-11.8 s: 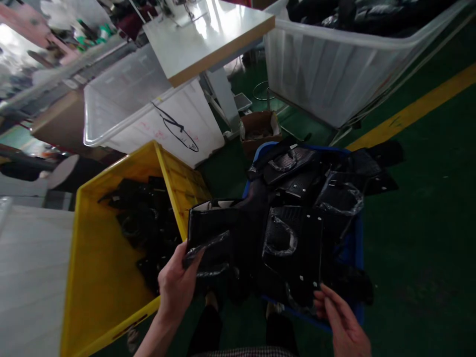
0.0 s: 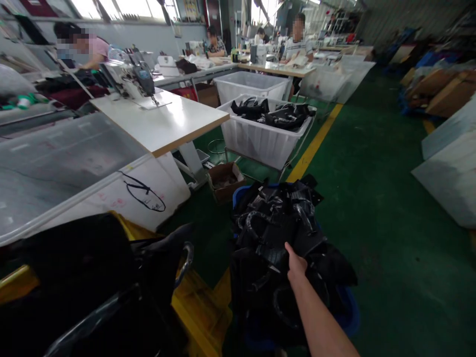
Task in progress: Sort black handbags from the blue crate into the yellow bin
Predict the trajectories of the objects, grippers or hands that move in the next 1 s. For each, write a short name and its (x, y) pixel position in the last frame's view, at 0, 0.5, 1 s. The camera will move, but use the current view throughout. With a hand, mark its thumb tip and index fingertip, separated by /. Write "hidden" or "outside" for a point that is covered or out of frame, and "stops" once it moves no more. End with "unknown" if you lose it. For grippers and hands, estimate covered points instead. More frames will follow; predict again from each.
black handbag with wrapped handles: (281, 236) (289, 237) (299, 237)
black handbag with metal studs: hidden (279, 169) (296, 195)
right hand: (288, 243)/(289, 250) (288, 240)/(284, 244) (358, 211)/(343, 212)

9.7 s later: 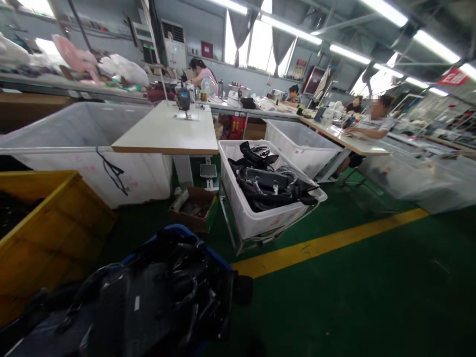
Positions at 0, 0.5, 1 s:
right hand: (307, 327)/(306, 322) (266, 194)/(265, 191) (269, 175)/(272, 184)

